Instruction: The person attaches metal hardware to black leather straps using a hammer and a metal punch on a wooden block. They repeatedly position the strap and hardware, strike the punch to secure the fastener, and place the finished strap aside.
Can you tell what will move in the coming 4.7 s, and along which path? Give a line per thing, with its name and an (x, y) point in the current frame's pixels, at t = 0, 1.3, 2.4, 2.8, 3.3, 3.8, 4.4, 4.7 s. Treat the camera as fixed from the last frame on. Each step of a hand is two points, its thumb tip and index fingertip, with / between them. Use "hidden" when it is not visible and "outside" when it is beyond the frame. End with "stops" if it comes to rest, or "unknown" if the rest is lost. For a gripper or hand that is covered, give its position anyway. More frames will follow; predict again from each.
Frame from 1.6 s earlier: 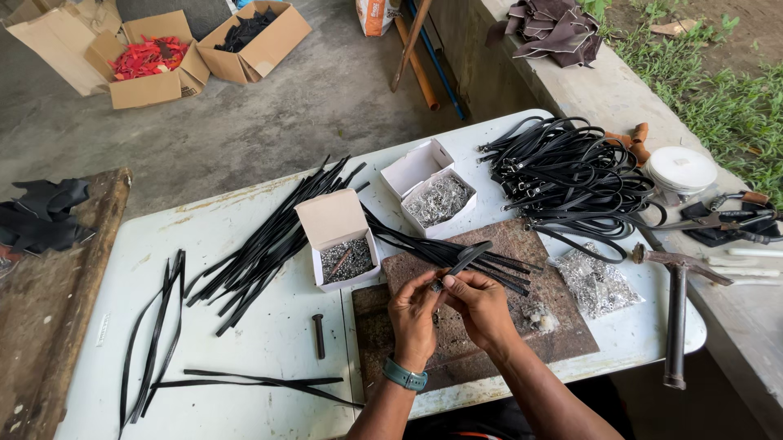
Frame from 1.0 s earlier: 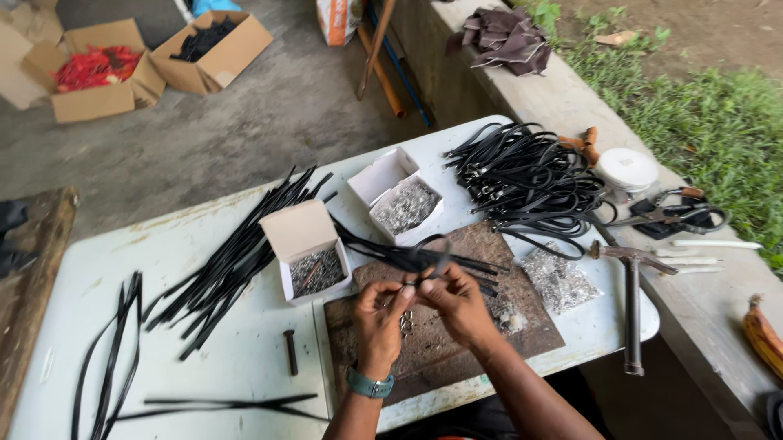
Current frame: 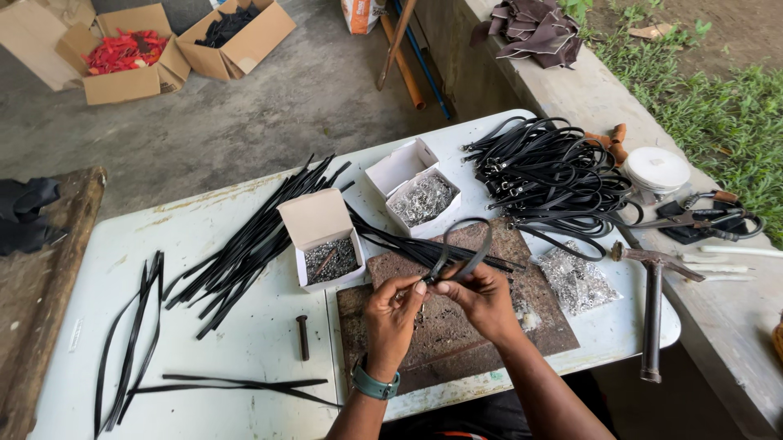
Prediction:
black leather strap: (462, 252) (474, 262) (396, 288) (395, 289) (405, 299) (411, 296) (395, 322) (390, 321)
left hand: (422, 287)/(422, 279) (433, 303)/(432, 295) (348, 316)/(343, 319) (356, 336)/(355, 336) (348, 335)/(344, 327) (349, 337)/(349, 331) (358, 331)/(336, 330) (353, 328)/(333, 337)
right hand: (441, 288)/(440, 279) (447, 302)/(452, 289) (424, 279)/(426, 278) (442, 269)/(410, 251) (367, 335)/(363, 326) (371, 338)/(362, 328) (331, 258)/(335, 251) (321, 240)/(338, 252)

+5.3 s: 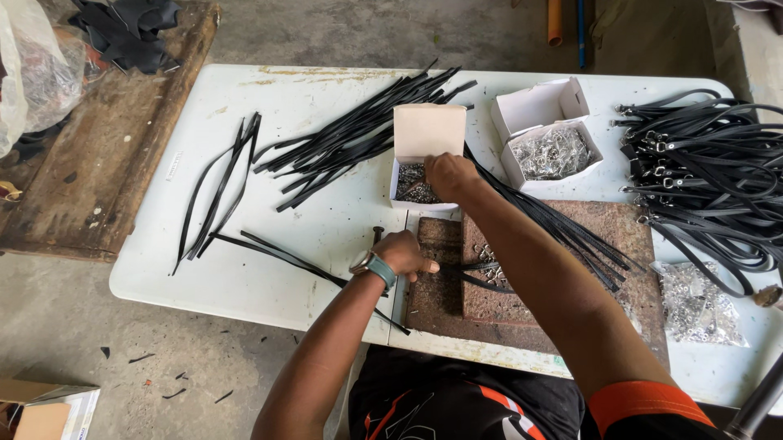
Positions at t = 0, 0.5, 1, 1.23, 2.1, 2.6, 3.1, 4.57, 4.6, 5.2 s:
black leather strap: (477, 275) (486, 277) (525, 261) (533, 261) (524, 273) (489, 281) (490, 281) (525, 268) stops
metal punch: (377, 236) (377, 236) (377, 236) (377, 236) (377, 236) (377, 236) (377, 236) (380, 235) (379, 235) (425, 238)
left hand: (437, 269)/(415, 274) (440, 266)/(420, 270) (442, 265)/(420, 273) (443, 262)/(421, 262) (434, 266)/(415, 262) (437, 267)/(423, 267) (437, 270)/(425, 271) (391, 242)/(377, 234) (389, 243)/(374, 235) (436, 248)/(430, 232)
right hand: (433, 174)/(435, 173) (441, 245)/(440, 246) (455, 255)/(452, 244) (466, 246)/(457, 235) (445, 264)/(446, 252) (449, 267)/(447, 245) (449, 269)/(444, 254) (469, 277)/(448, 268) stops

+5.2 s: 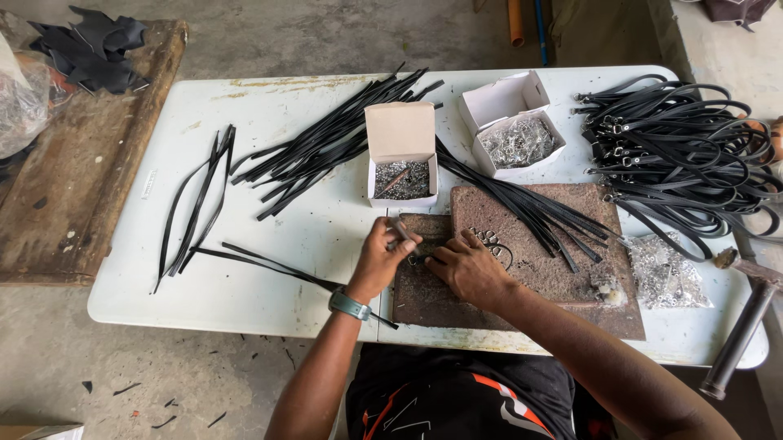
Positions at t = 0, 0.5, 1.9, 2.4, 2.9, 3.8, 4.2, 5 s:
black leather strap: (497, 252) (470, 258) (470, 258) (470, 258) (470, 258) (477, 253) (521, 265) (524, 275)
hammer: (745, 318) (745, 318) (517, 218) (467, 254) (610, 234) (613, 240) stops
metal punch: (400, 231) (413, 246) (407, 259) (414, 249) (383, 239) (305, 216) (310, 199) (378, 229)
left hand: (412, 242)/(406, 228) (422, 257)/(418, 247) (424, 263)/(423, 250) (427, 263)/(424, 251) (377, 247)/(375, 242) (405, 248)/(394, 224) (322, 214)/(317, 206) (387, 247)/(374, 224)
right hand: (447, 273)/(426, 258) (671, 275)/(715, 272) (521, 225)/(518, 226) (512, 239)/(493, 229) (595, 246)/(611, 230) (461, 262)/(461, 252) (500, 255)/(497, 255) (500, 264)/(498, 244)

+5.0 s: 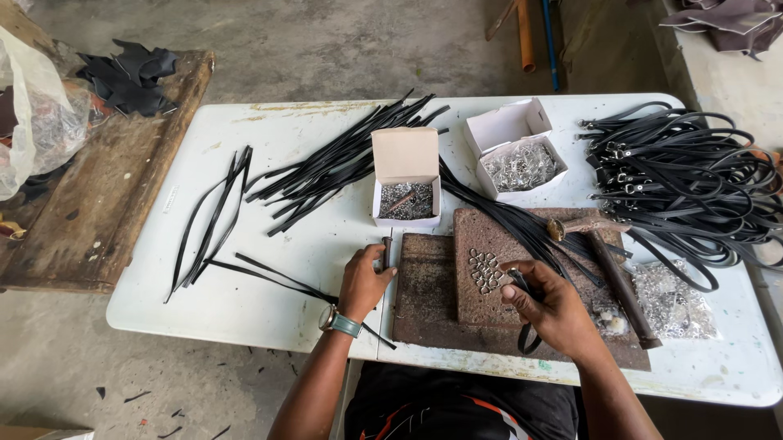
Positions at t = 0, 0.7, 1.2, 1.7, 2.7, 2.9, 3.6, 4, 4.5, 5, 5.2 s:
black leather strap: (529, 306) (521, 292) (526, 287) (527, 293) (722, 140) (703, 145) hidden hidden hidden hidden hidden
metal punch: (385, 253) (399, 265) stops
left hand: (394, 270)/(382, 248) (481, 285)/(483, 263) (493, 288)/(494, 271) (499, 294)/(495, 275) (492, 323)/(490, 285) (484, 326)/(480, 300) (624, 318)/(665, 355) (490, 323)/(486, 325) (561, 281)/(558, 280) (550, 280)/(545, 284) (533, 281)/(525, 265)
right hand: (503, 293)/(502, 273) (496, 293)/(487, 284) (509, 294)/(496, 282) (509, 298)/(495, 288) (706, 163)/(704, 158) (695, 152)/(690, 154) (644, 246)/(644, 212) (693, 299)/(691, 296) (690, 305)/(680, 305) (689, 306)/(694, 305) (686, 307)/(683, 306)

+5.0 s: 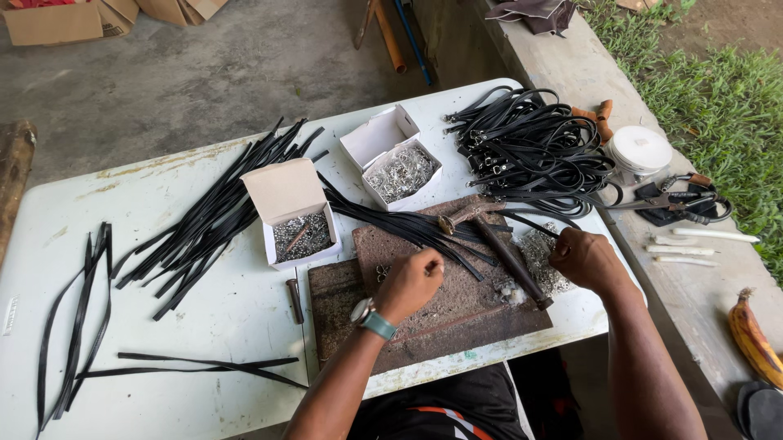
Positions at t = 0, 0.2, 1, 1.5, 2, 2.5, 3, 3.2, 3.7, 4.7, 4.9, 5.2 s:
black leather strap: (410, 238) (405, 241) (375, 246) (380, 238) (384, 251) (431, 268) (445, 239) (472, 221) (413, 227) (465, 235) stops
left hand: (440, 267)/(438, 272) (424, 275)/(413, 262) (407, 277)/(401, 275) (419, 265)/(409, 255) (434, 270)/(428, 266) (420, 278)/(430, 255) (403, 240)/(414, 226) (369, 229)/(376, 215) (394, 260)/(396, 256) (372, 280)/(373, 275) (371, 277)/(371, 272) (372, 274)/(374, 274)
right hand: (553, 253)/(557, 251) (552, 255)/(550, 254) (557, 249)/(556, 245) (486, 274)/(486, 273) (439, 289)/(439, 284) (445, 288)/(441, 283) (488, 266)/(482, 258) (583, 251)/(571, 243) (506, 248)/(504, 243) (448, 269)/(446, 263) stops

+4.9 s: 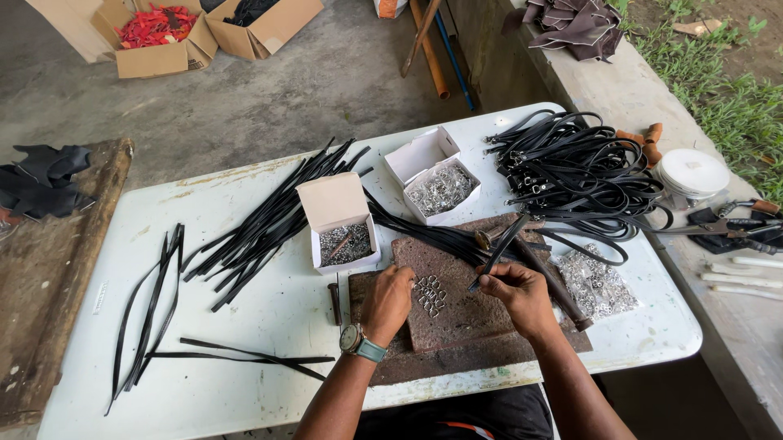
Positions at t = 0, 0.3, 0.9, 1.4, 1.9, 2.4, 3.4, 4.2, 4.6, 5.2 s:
black leather strap: (503, 247) (503, 247) (520, 250) (494, 235) (493, 238) (490, 237) (499, 244) (488, 246) (481, 240) (461, 261)
small metal swivel clasp: hidden hidden hidden (445, 270) (445, 268) (448, 271) (443, 271) (447, 280) (447, 288) (438, 307)
left hand: (411, 282)/(411, 278) (412, 280)/(414, 281) (404, 281)/(407, 278) (440, 274)/(439, 263) (444, 276)/(441, 262) (447, 279)/(444, 266) (443, 277)/(441, 265) (448, 282)/(442, 274) (448, 288)/(442, 282) (436, 300)/(444, 304)
right hand: (484, 280)/(482, 274) (485, 282)/(484, 277) (496, 283)/(492, 277) (473, 263)/(471, 259) (468, 260)/(465, 256) (465, 264)/(462, 263) (463, 274)/(462, 266) (461, 289)/(461, 278) (458, 288)/(463, 272) (447, 303)/(457, 276)

